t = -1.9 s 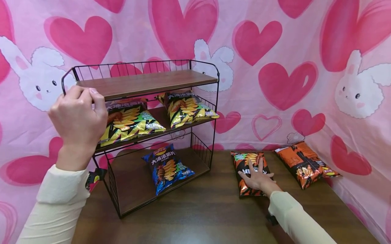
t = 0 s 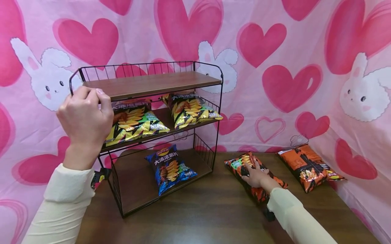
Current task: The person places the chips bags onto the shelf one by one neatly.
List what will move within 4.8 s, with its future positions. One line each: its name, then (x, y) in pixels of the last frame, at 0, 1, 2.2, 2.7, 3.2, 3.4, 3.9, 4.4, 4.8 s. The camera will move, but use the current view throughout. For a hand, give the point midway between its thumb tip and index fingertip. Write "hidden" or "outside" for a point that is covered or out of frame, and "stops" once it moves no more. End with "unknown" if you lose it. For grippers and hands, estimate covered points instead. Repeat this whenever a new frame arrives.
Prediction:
right hand: (246, 171) (247, 176) (252, 163) (251, 170) (246, 172) (245, 174) (247, 178) (253, 182) (252, 169)

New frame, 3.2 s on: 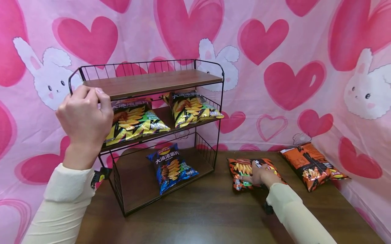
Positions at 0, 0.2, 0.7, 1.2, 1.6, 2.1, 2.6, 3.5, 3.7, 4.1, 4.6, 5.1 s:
right hand: (248, 171) (247, 173) (248, 177) (255, 181) (254, 168) (253, 162) (246, 171) (246, 176) (245, 176) (248, 173) (248, 178) (248, 173)

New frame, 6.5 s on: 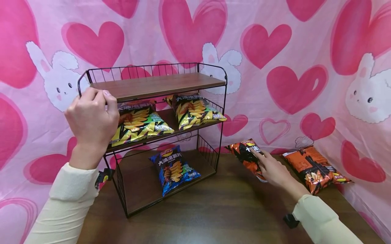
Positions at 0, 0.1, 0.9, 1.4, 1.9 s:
orange chips bag: (252, 159) (251, 157) (258, 123) (255, 81) (202, 63)
right hand: (255, 157) (257, 154) (267, 118) (263, 71) (208, 47)

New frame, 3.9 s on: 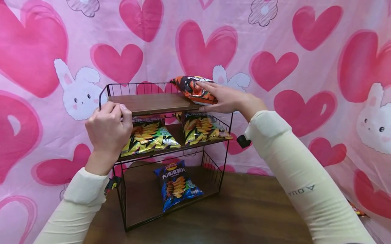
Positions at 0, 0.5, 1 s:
right hand: (198, 97) (200, 93) (198, 82)

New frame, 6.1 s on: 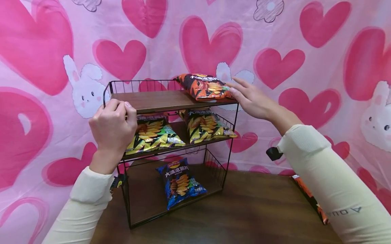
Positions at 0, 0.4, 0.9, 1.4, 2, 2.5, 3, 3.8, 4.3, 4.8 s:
orange chips bag: (313, 200) (313, 200) (313, 200) (313, 200) (323, 194) (324, 196) (313, 199) (297, 198) (280, 196) (270, 195)
right hand: (229, 86) (248, 107) (264, 128) (291, 154) (316, 183) (316, 192) (306, 195) (292, 196) (274, 195) (264, 197)

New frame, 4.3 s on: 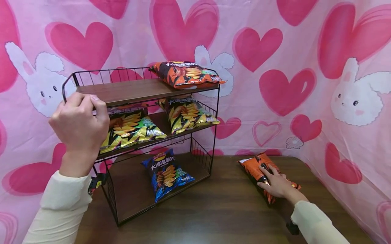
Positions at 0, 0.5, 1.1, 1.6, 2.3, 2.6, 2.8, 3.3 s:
orange chips bag: (266, 177) (257, 178) (255, 178) (256, 179) (249, 182) (248, 182) (248, 181) (246, 179)
right hand: (260, 176) (251, 179) (244, 174) (243, 175) (236, 178) (237, 177) (238, 176) (240, 172)

